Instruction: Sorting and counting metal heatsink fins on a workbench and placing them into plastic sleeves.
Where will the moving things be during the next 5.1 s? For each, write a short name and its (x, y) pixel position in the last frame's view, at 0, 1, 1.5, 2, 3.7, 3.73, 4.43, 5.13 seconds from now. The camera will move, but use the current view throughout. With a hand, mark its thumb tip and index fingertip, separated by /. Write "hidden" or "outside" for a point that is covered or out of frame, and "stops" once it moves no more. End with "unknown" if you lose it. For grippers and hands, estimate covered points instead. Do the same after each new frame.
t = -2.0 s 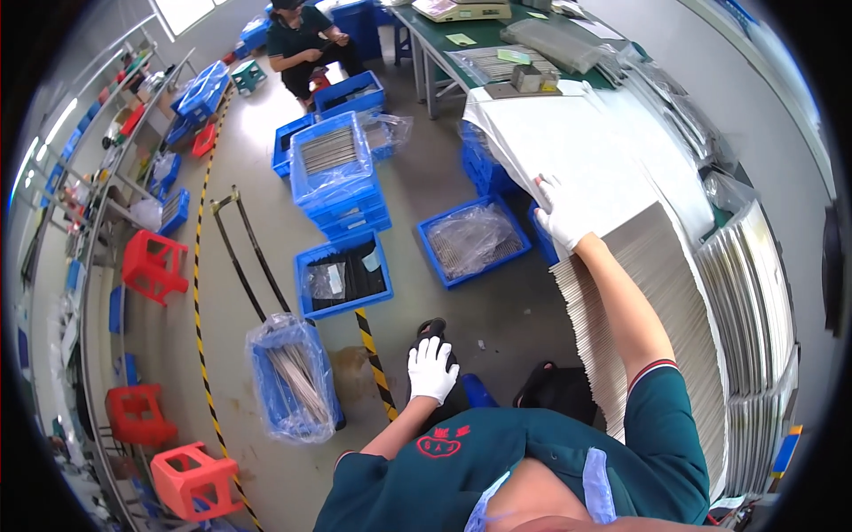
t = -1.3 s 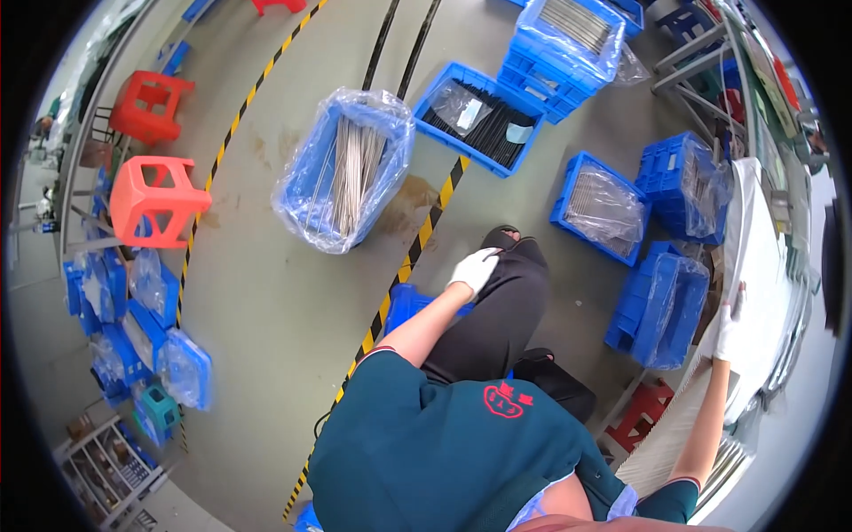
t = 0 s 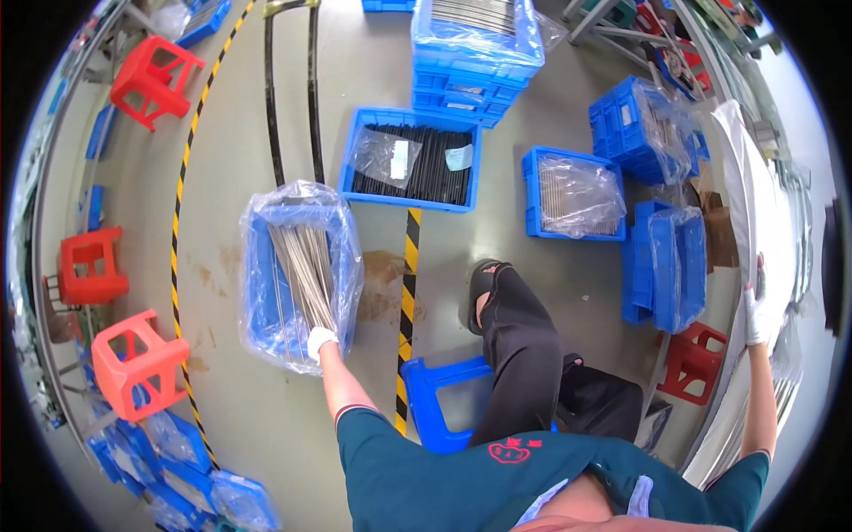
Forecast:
long thin metal rod: hidden (298, 309) (684, 198) (742, 232) (741, 303) (742, 304) (740, 300) hidden
left hand: (328, 327)/(326, 331) (321, 367)/(322, 373) (585, 309)/(589, 307) (714, 184)/(700, 172) (705, 301)/(683, 303) (705, 303)/(682, 304) (712, 275)/(683, 292) (701, 320)/(678, 318)
right hand: (750, 286)/(762, 257) (730, 276)/(742, 247) (715, 262)/(731, 235) (724, 245)/(736, 224) (721, 305)/(723, 288) (721, 306)/(722, 289) (664, 500)/(680, 483) outside/(636, 529)

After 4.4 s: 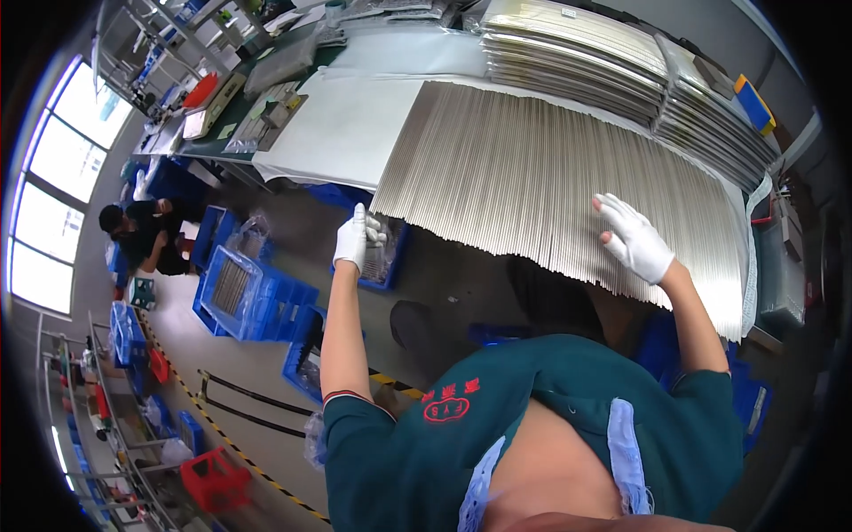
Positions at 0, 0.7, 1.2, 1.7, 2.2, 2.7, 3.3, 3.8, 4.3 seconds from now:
row of thin metal rods: (552, 180) (552, 180) (552, 180) (552, 180) (552, 180) (552, 180) (579, 199) stops
left hand: (358, 201)/(375, 225) (378, 225)/(395, 230) (564, 290)/(566, 291) (550, 317)/(556, 315) (698, 296)/(714, 279) (712, 327)/(729, 307) unknown
right hand: (601, 236)/(596, 202) (644, 301)/(650, 264) (673, 285)/(683, 253) (641, 212)/(648, 186) (740, 336)/(759, 327) (724, 348)/(745, 339) (724, 343)/(745, 331) stops

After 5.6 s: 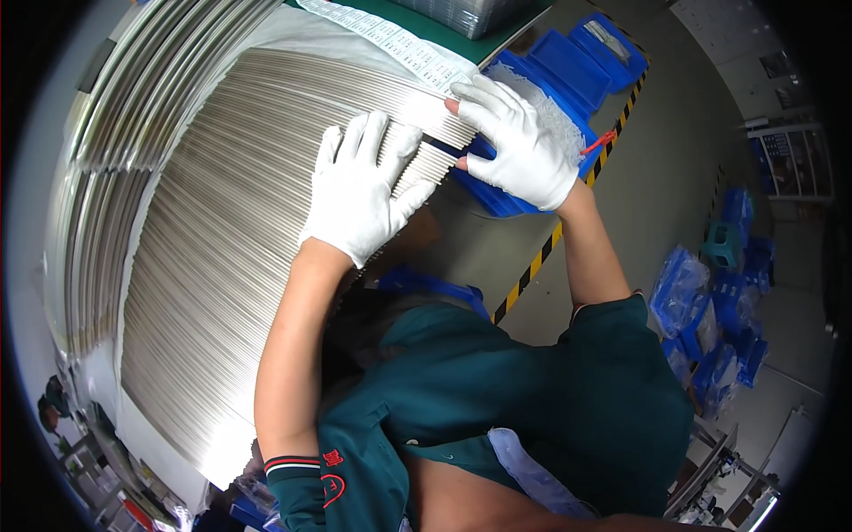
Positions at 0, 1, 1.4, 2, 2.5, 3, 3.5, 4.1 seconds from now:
left hand: (427, 183)/(413, 131) (424, 207)/(404, 151) unknown
right hand: (467, 153)/(454, 105) (455, 160)/(437, 113) (448, 164)/(429, 117) (439, 175)/(418, 131) (432, 180)/(407, 139) (431, 180)/(404, 140) (426, 194)/(387, 153) (417, 194)/(389, 156)

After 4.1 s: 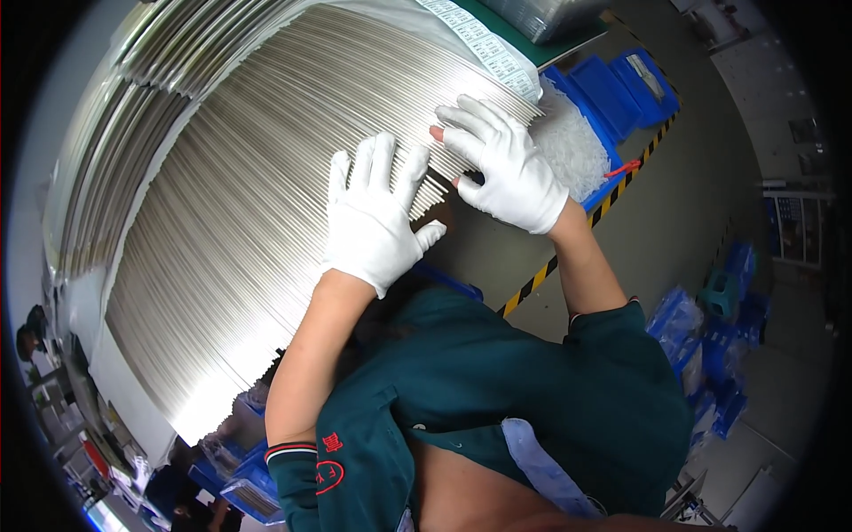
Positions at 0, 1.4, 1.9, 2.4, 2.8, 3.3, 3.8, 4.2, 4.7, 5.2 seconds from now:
row of thin metal rods: (264, 184) (262, 195) (257, 201) (258, 203) (255, 206) (252, 210) (248, 214) (247, 216) stops
left hand: (435, 224)/(424, 143) (419, 237)/(399, 163) (415, 244)/(397, 169) (410, 248)/(386, 174) (405, 255)/(380, 182) (399, 255)/(372, 185) (393, 258)/(360, 193) (391, 258)/(357, 197) (386, 263)/(348, 205) (377, 267)/(338, 212)
right hand: (461, 173)/(443, 130) (439, 194)/(406, 156) (429, 198)/(406, 164) (425, 200)/(399, 167) (422, 202)/(384, 169) (410, 211)/(379, 181) (399, 220)/(368, 188) (395, 220)/(364, 190) (387, 222)/(356, 194) (382, 233)/(346, 206)

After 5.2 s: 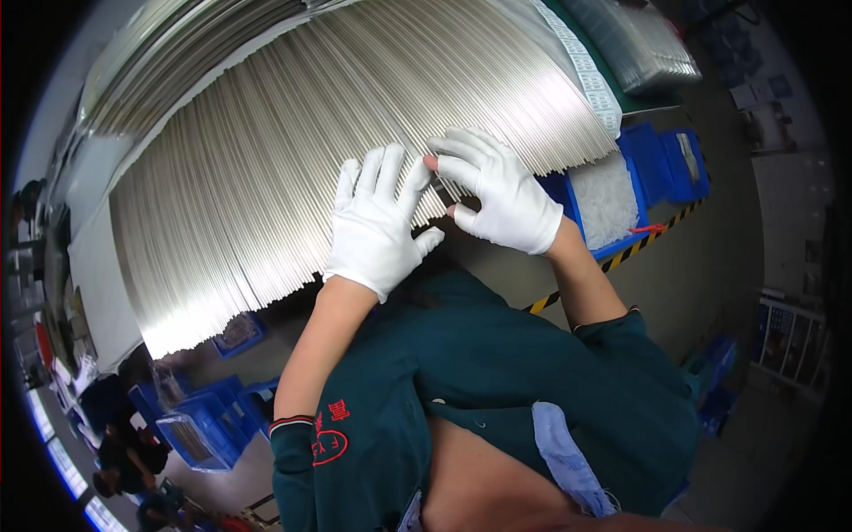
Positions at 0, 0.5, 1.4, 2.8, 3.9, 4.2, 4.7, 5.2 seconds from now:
row of thin metal rods: (326, 133) (323, 137) (317, 146) (311, 152) (303, 156) (303, 155) (298, 157) (295, 159)
left hand: (436, 228)/(424, 162) (432, 229)/(420, 163) (433, 226)/(406, 163) (407, 239)/(386, 183) (392, 246)/(365, 189) (390, 247)/(361, 192) (381, 254)/(353, 199) (377, 256)/(347, 205)
right hand: (458, 197)/(437, 159) (445, 203)/(420, 166) (445, 200)/(420, 162) (418, 215)/(387, 182) (405, 225)/(371, 192) (408, 222)/(364, 193) (397, 228)/(352, 198) (390, 228)/(342, 206)

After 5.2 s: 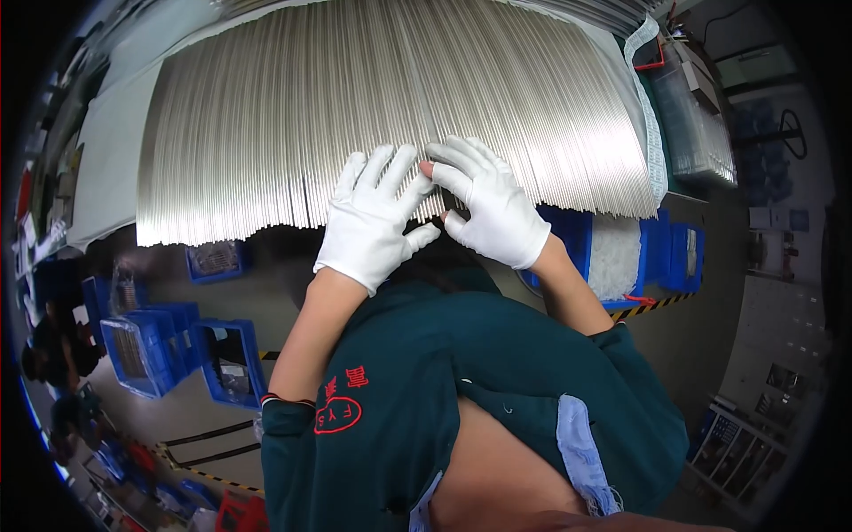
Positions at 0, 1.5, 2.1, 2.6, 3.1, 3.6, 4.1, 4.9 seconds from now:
row of thin metal rods: (399, 104) (381, 106) (375, 104) (368, 103) (363, 104) (357, 103) (349, 105) (343, 103)
left hand: (431, 226)/(428, 167) (403, 229)/(397, 172) (389, 224)/(380, 165) (384, 226)/(377, 166) (379, 228)/(371, 174) (369, 227)/(358, 175) (354, 226)/(343, 180) (353, 239)/(377, 212)
right hand: (457, 206)/(428, 165) (429, 207)/(405, 166) (423, 206)/(390, 160) (411, 202)/(379, 156) (406, 207)/(370, 161) (399, 204)/(364, 159) (389, 209)/(347, 164) (376, 209)/(338, 167)

